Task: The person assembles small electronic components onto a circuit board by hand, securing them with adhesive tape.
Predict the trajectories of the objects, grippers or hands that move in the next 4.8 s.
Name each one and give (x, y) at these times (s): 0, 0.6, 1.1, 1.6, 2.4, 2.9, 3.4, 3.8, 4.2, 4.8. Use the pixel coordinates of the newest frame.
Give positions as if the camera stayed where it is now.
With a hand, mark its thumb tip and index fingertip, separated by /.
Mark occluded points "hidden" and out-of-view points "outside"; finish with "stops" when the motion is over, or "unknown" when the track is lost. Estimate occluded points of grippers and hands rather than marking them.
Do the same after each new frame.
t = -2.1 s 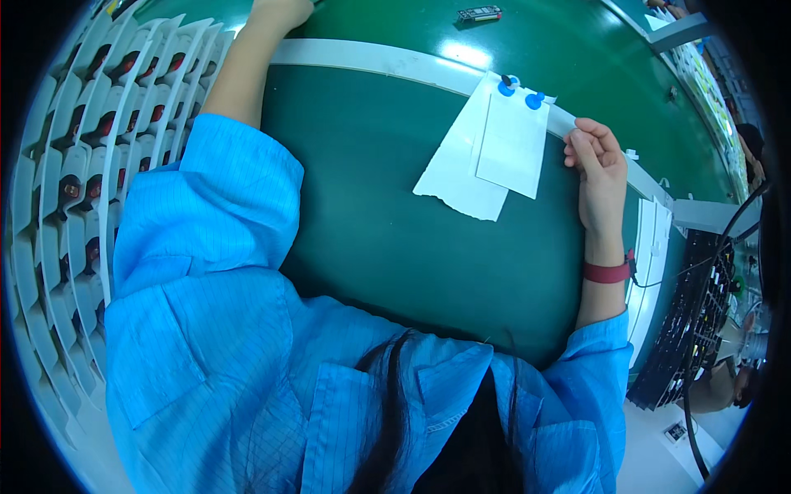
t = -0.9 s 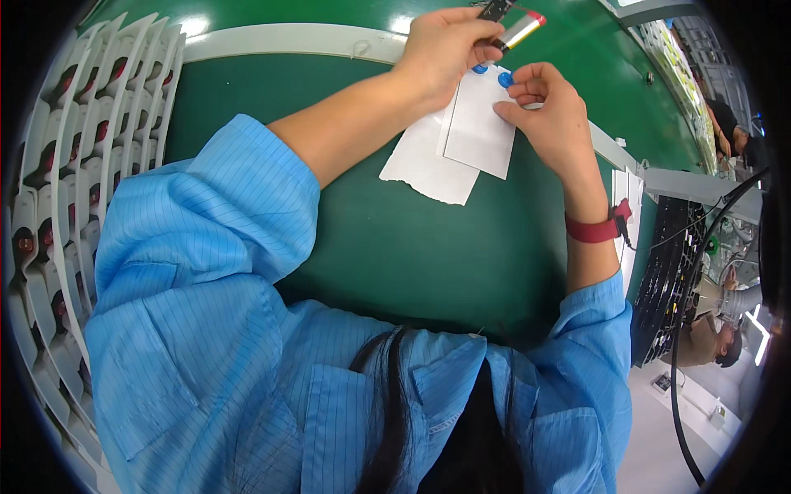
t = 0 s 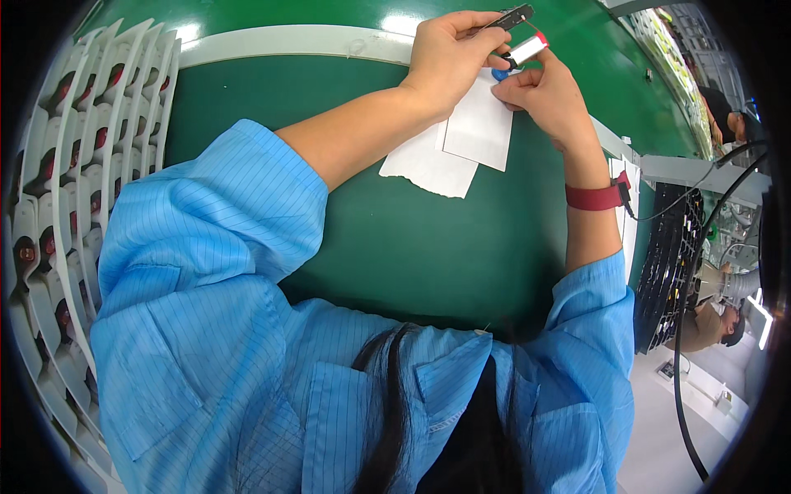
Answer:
black circuit board with wired silver battery: (517, 33) (541, 99) (520, 107) (524, 108) (507, 127) (513, 108) (525, 110) (522, 108) (525, 100) (518, 88)
white adhesive tape strip: hidden (563, 92) (537, 98) (537, 102) (532, 120) (532, 103) (541, 102) (537, 96) (540, 99) (559, 107)
left hand: (503, 36)/(504, 24) (534, 82)/(534, 78) (526, 81)/(532, 94) (527, 88)/(535, 100) (537, 102)/(539, 120) (540, 99)/(543, 110) (544, 99)/(544, 100) (542, 101)/(540, 96) (543, 86)/(549, 90) (536, 78)/(543, 80)
right hand: (499, 91)/(514, 68) (590, 108)/(606, 90) (565, 101)/(577, 103) (563, 105)/(575, 104) (561, 115)/(568, 105) (532, 132)/(541, 115) (557, 98)/(577, 87) (548, 99)/(564, 94) (589, 72)/(600, 62) (571, 94)/(598, 76)

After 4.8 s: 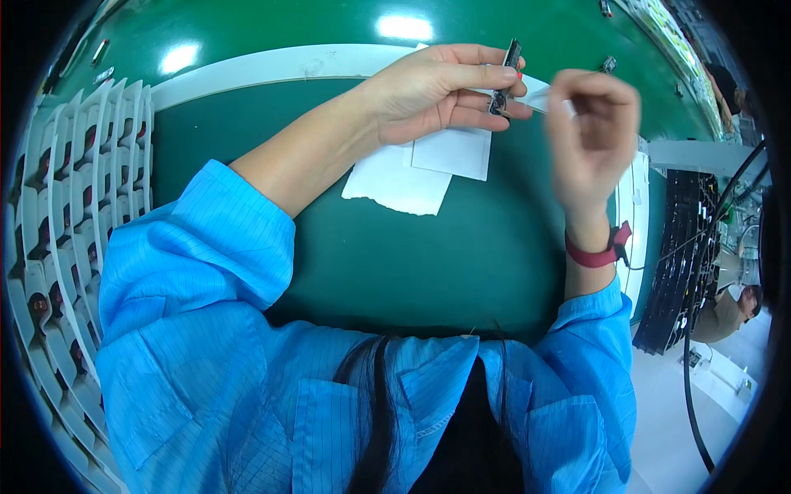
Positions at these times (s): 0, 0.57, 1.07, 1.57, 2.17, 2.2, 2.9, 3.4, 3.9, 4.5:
black circuit board with wired silver battery: (508, 82) (518, 91) (525, 108) (525, 107) (526, 93) (527, 93) (589, 72) stops
black circuit board with wired silver battery: hidden (119, 61) (119, 61) (119, 61) (119, 61) (119, 61) (119, 61) (197, 15) outside (507, 77)
left hand: (512, 71)/(524, 72) (506, 76)/(515, 67) (525, 116)/(525, 95) (526, 122)/(529, 99) (523, 122)/(531, 105) (523, 120)/(531, 104) (508, 94)/(526, 81) (180, 23)/(171, 24) outside (481, 49)/(493, 53)
right hand: (555, 84)/(584, 59) (555, 95)/(547, 61) (550, 93)/(557, 76) (548, 89)/(560, 85) (549, 91)/(547, 73) (549, 92)/(546, 72) (582, 65)/(593, 59) (523, 87)/(523, 78) (528, 81)/(528, 76) (531, 83)/(537, 70)

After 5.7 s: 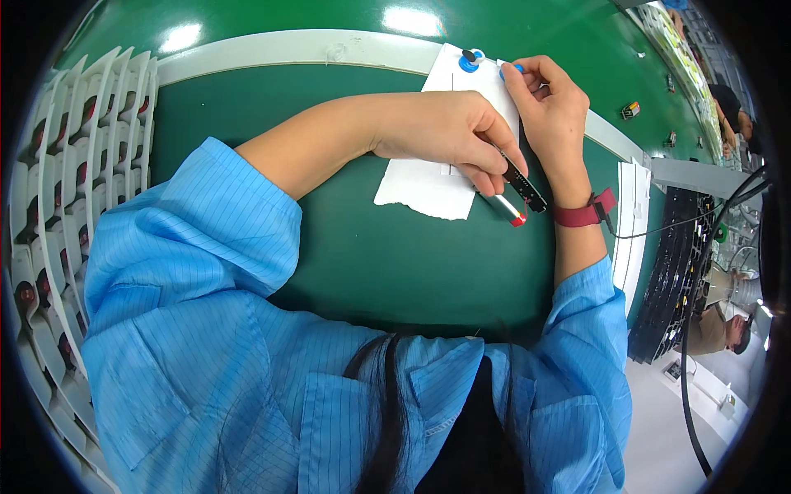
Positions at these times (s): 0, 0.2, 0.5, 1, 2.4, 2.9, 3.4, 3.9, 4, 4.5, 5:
black circuit board with wired silver battery: (517, 195) (511, 201) (515, 198) (519, 180) (517, 122) (519, 133) (510, 141) (522, 128) (518, 125) (520, 122) (520, 107)
white adhesive tape strip: hidden hidden hidden (602, 92) (520, 113) (525, 129) (519, 130) (528, 120) (525, 118) (532, 126) (533, 110)
left hand: (502, 171)/(517, 177) (502, 177)/(513, 184) (506, 176)/(512, 181) (512, 152)/(515, 161) (511, 103)/(517, 109) (522, 114)/(526, 128) (521, 112)/(523, 137) (530, 115)/(536, 128) (528, 115)/(535, 123) (529, 120)/(535, 120) (523, 102)/(533, 114)
right hand: (508, 72)/(517, 72) (513, 81)/(520, 63) (507, 96)/(503, 65) (619, 119)/(635, 104) (541, 117)/(552, 98) (557, 124)/(562, 100) (544, 131)/(553, 123) (546, 123)/(565, 104) (550, 113)/(571, 97) (546, 133)/(563, 114) (557, 103)/(579, 74)

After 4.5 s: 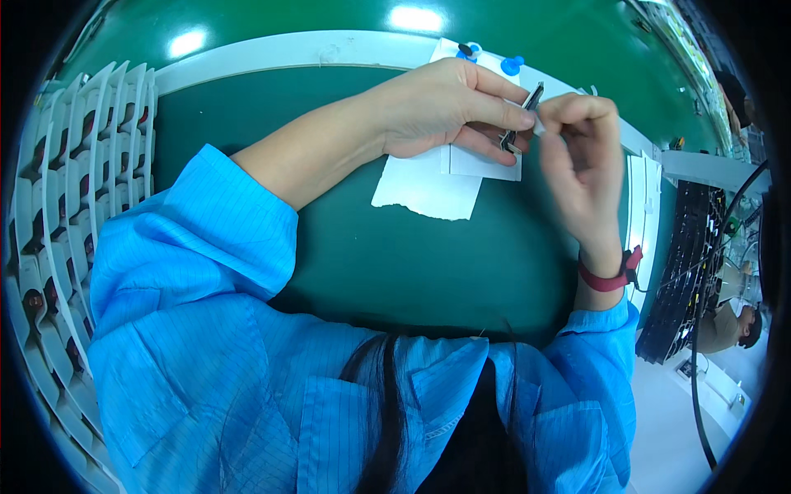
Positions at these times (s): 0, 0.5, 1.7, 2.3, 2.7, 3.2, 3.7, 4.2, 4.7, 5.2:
black circuit board with wired silver battery: (523, 117) (517, 94) (566, 108) (543, 107) (556, 105) (571, 54) (657, 109) stops
black circuit board with wired silver battery: hidden hidden hidden hidden hidden hidden hidden (691, 245) (720, 262) (559, 75)
white adhesive tape strip: (535, 121) (535, 104) hidden hidden hidden hidden hidden hidden hidden hidden
left hand: (531, 115)/(538, 115) (523, 96)/(536, 108) (529, 115)/(534, 94) (533, 116)/(538, 95) (526, 133)/(533, 110) (527, 131)/(521, 79) (499, 160)/(507, 155) (490, 122)/(494, 118) (499, 127)/(505, 126) (515, 95)/(521, 96)
right hand: (550, 128)/(566, 107) (560, 96)/(581, 64) (554, 98)/(570, 85) (552, 93)/(571, 89) (547, 92)/(557, 86) (573, 50)/(577, 37) (646, 143)/(650, 139) (695, 260)/(698, 259) (713, 265)/(715, 263) (569, 82)/(577, 67)

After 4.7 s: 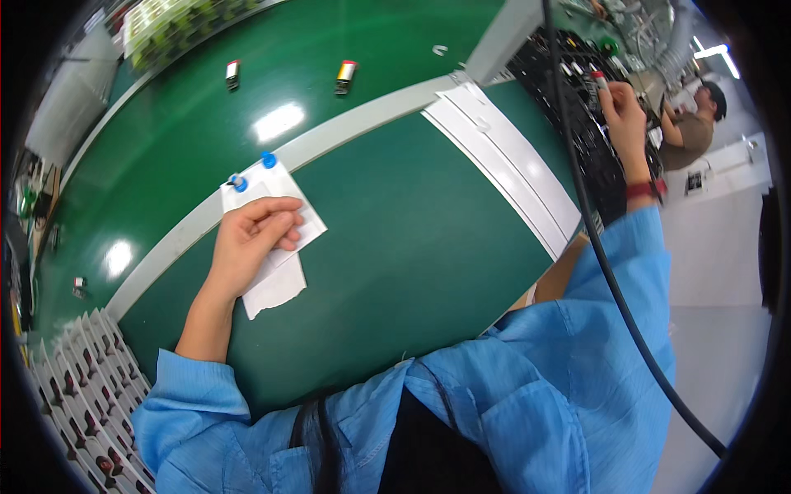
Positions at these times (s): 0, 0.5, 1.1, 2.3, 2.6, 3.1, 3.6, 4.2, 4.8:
black circuit board with wired silver battery: (601, 84) (287, 141) (271, 169) (214, 150) (287, 173) (279, 179) (282, 182) (290, 193) (283, 209)
white adhesive tape strip: hidden hidden hidden (282, 237) (286, 170) (286, 174) (284, 179) (291, 189) (285, 202)
left hand: (287, 212)/(297, 203) (272, 187)/(287, 176) (254, 192)/(272, 175) (219, 167)/(225, 152) (267, 187)/(284, 172) (260, 186)/(283, 175) (267, 189)/(287, 179) (266, 198)/(290, 187) (267, 196)/(296, 201)
right hand: (597, 93)/(599, 89) (292, 140)/(294, 120) (271, 160)/(274, 154) (309, 240)/(292, 240) (298, 161)/(298, 130) (296, 157)/(297, 141) (293, 163)/(295, 141) (299, 160)/(296, 140) (295, 184)/(286, 166)

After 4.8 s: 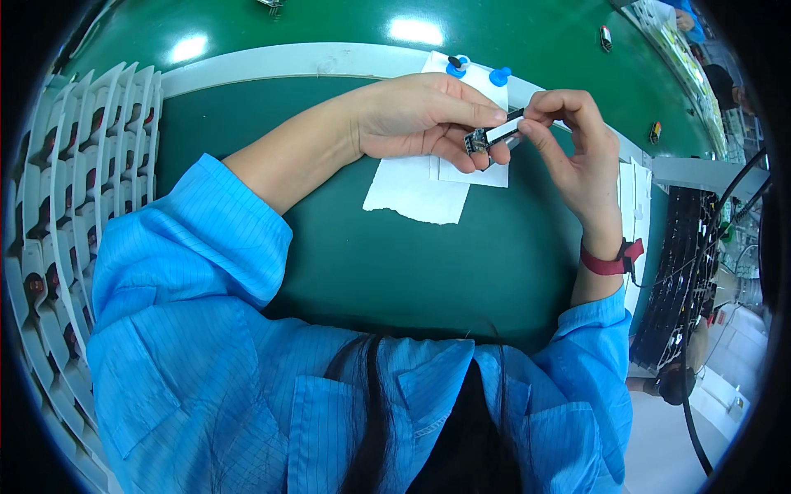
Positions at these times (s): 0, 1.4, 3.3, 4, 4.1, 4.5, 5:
black circuit board with wired silver battery: (497, 133) (497, 128) (521, 107) (515, 108) (514, 108) (517, 114) (554, 74)
left hand: (505, 111)/(512, 138) (508, 112)/(514, 133) (508, 101)/(522, 97) (513, 113)/(521, 99) (512, 119)/(519, 103) (517, 150)/(524, 127) (522, 111)/(528, 74)
right hand: (526, 124)/(538, 105) (527, 117)/(533, 99) (548, 106)/(549, 74) (534, 98)/(541, 76) (529, 100)/(539, 77) (536, 103)/(539, 76) (576, 60)/(577, 46)

